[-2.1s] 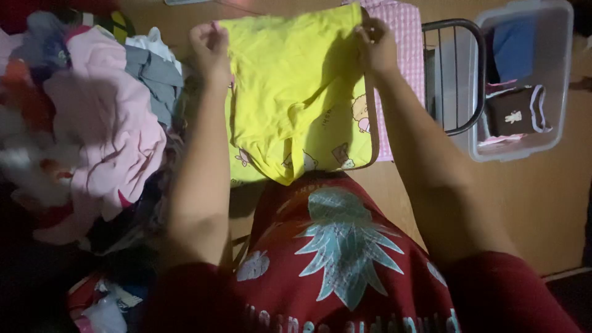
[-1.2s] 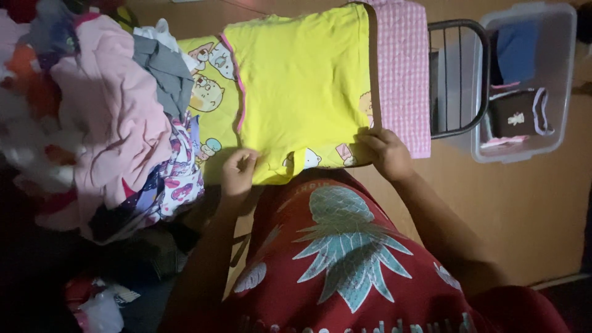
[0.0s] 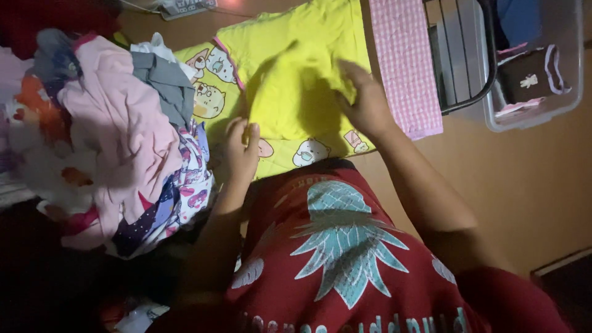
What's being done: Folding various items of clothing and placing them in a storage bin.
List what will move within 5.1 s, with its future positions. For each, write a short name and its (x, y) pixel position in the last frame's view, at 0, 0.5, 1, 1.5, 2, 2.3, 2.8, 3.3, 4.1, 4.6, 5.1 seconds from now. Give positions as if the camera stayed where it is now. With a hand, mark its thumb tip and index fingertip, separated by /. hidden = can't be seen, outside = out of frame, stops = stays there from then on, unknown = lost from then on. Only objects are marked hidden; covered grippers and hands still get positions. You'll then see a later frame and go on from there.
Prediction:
yellow SpongeBob shirt: (296, 72) (298, 71) (308, 83) (302, 67) (299, 72) (296, 69) (295, 75) (297, 76) stops
left hand: (262, 129)/(253, 126) (259, 146)/(254, 146) (275, 169)/(263, 157) (260, 125)/(256, 115) (259, 130)/(251, 118) (264, 135)/(248, 118) (264, 134)/(248, 124) (255, 139)/(254, 136) (255, 137)/(254, 136) (267, 141)/(263, 134) (296, 148)/(295, 120)
right hand: (336, 92)/(340, 62) (361, 93)/(368, 89) (356, 150)/(356, 124) (374, 97)/(371, 96) (367, 93)/(367, 82) (364, 102)/(367, 80) (306, 61)/(312, 57) (398, 50)/(401, 63) (370, 97)/(376, 75) (360, 108)/(364, 83) (349, 121)/(356, 91)

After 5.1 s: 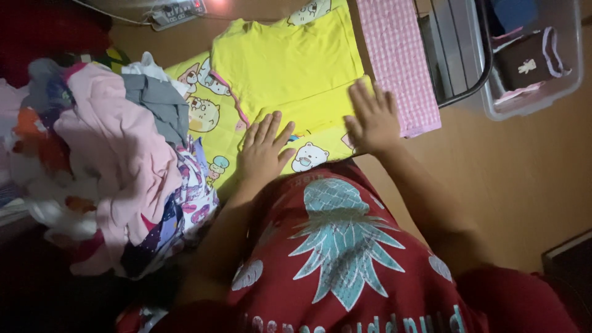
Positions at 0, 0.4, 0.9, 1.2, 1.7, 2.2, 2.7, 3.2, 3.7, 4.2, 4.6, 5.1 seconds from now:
yellow SpongeBob shirt: (292, 78) (288, 78) (287, 87) (296, 85) (289, 102) (294, 116) (299, 116) (292, 117) (297, 114) (301, 113) stops
left hand: (295, 151)/(291, 123) (297, 146)/(287, 115) (243, 89)/(213, 71) (229, 37)/(222, 46) (232, 102)/(221, 82) (250, 132)/(233, 114) (248, 130)/(246, 124) (245, 135)/(237, 117) (235, 136)/(233, 126) (257, 121)/(247, 116) (250, 127)/(257, 120) (261, 125)/(248, 113)
right hand: (346, 120)/(352, 89) (318, 136)/(318, 104) (349, 52)/(342, 28) (331, 20)/(322, 11) (348, 50)/(345, 47) (347, 97)/(341, 83) (287, 114)/(289, 95) (273, 105)/(275, 83) (357, 69)/(359, 61) (372, 73)/(373, 66) (373, 70)/(369, 55) (358, 73)/(358, 71)

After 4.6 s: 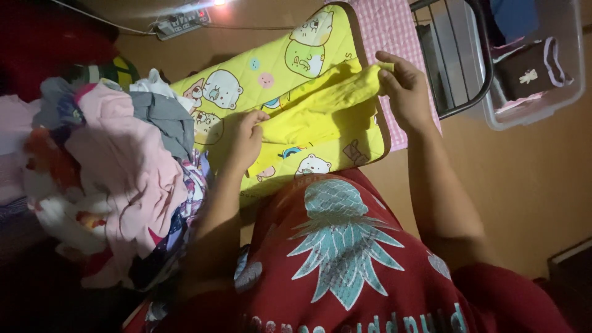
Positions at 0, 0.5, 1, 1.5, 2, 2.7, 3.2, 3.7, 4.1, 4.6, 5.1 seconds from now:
yellow SpongeBob shirt: (313, 113) (309, 114) (309, 114) (306, 112) (307, 113) (307, 111) (307, 111) (308, 113) (310, 112) (322, 109) (354, 104)
left hand: (259, 126)/(265, 119) (270, 124)/(257, 112) (285, 143)/(281, 141) (297, 144)/(285, 148) (301, 139)/(291, 109) (267, 108)/(263, 97) (248, 104)/(243, 106) (267, 133)/(233, 115) (267, 131)/(245, 115) (290, 125)/(272, 106) (330, 98)/(332, 86)
right hand: (380, 72)/(376, 57) (364, 75)/(364, 73) (362, 64)/(363, 65) (370, 80)/(371, 63) (315, 121)/(313, 92) (308, 113)/(302, 85) (360, 71)/(372, 44) (365, 91)/(379, 86) (317, 128)/(323, 102) (307, 127)/(301, 111) (404, 69)/(348, 84)

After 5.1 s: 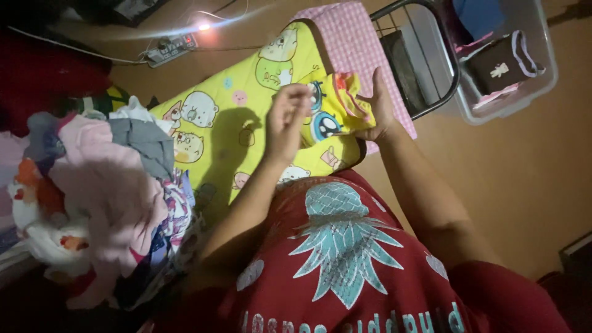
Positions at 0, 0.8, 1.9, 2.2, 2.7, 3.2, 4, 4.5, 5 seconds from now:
yellow SpongeBob shirt: (335, 107) (304, 112) (302, 109) (302, 111) (308, 121) (312, 116) (322, 110) (325, 107) (347, 114)
left hand: (310, 104)/(311, 92) (311, 151)/(297, 116) (312, 132)/(281, 101) (314, 133)/(278, 100) (283, 111)/(280, 112) (320, 133)/(296, 101) (316, 133)/(296, 99) (326, 140)/(286, 94) (332, 98)/(314, 79)
right hand: (379, 68)/(329, 89) (329, 85)/(333, 85) (323, 65)/(324, 74) (321, 72)/(325, 72) (324, 107)/(331, 100) (326, 108)/(339, 83) (308, 143)/(305, 109) (329, 98)/(332, 71) (376, 128)/(385, 121)

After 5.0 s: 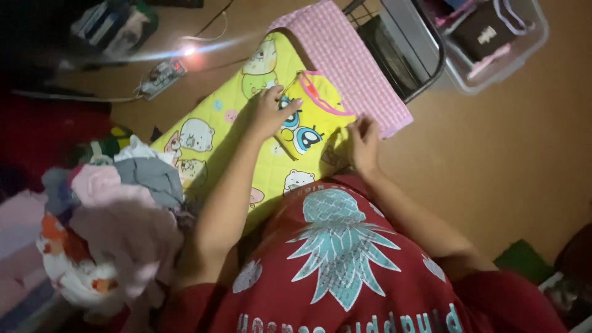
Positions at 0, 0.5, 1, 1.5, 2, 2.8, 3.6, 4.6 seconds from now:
yellow SpongeBob shirt: (313, 117) (327, 107) (324, 85) (330, 44) (334, 40) (352, 4) stops
pink long-sleeved shirt: (120, 236) (120, 236) (120, 236) (120, 236) (120, 236) (120, 236) (108, 192) (232, 116)
left hand: (300, 102)/(281, 86) (318, 95)/(323, 86) (307, 67)/(316, 59) (319, 23)/(315, 21) (315, 18)/(308, 1) (232, 146)/(225, 135) (154, 201)/(140, 191) (225, 160)/(201, 134)
right hand: (350, 125)/(358, 117) (346, 117)/(343, 135) (350, 83)/(335, 81) (351, 61)/(350, 59) (359, 63)/(356, 64) (261, 119)/(255, 113) (129, 178)/(140, 175) (271, 101)/(278, 76)

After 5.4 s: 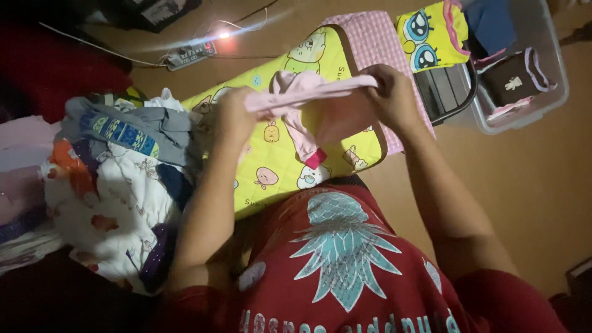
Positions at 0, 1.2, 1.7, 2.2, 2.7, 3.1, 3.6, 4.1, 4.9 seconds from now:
pink long-sleeved shirt: (310, 104) (309, 64) (309, 102) (307, 104) (309, 109) (317, 109) (315, 109) (321, 105) (306, 110)
left hand: (258, 106)/(256, 92) (248, 107)/(248, 90) (270, 181)/(272, 175) (283, 194)/(283, 174) (233, 86)/(236, 81) (257, 78)/(246, 65) (230, 54)/(224, 48) (281, 122)/(272, 95) (271, 166)/(248, 143)
right hand: (364, 86)/(361, 77) (386, 79)/(378, 65) (387, 130)/(373, 122) (359, 121)/(350, 115) (298, 135)/(298, 101) (298, 133)/(295, 102) (297, 134)/(293, 102) (297, 133)/(289, 106) (320, 168)/(309, 138)

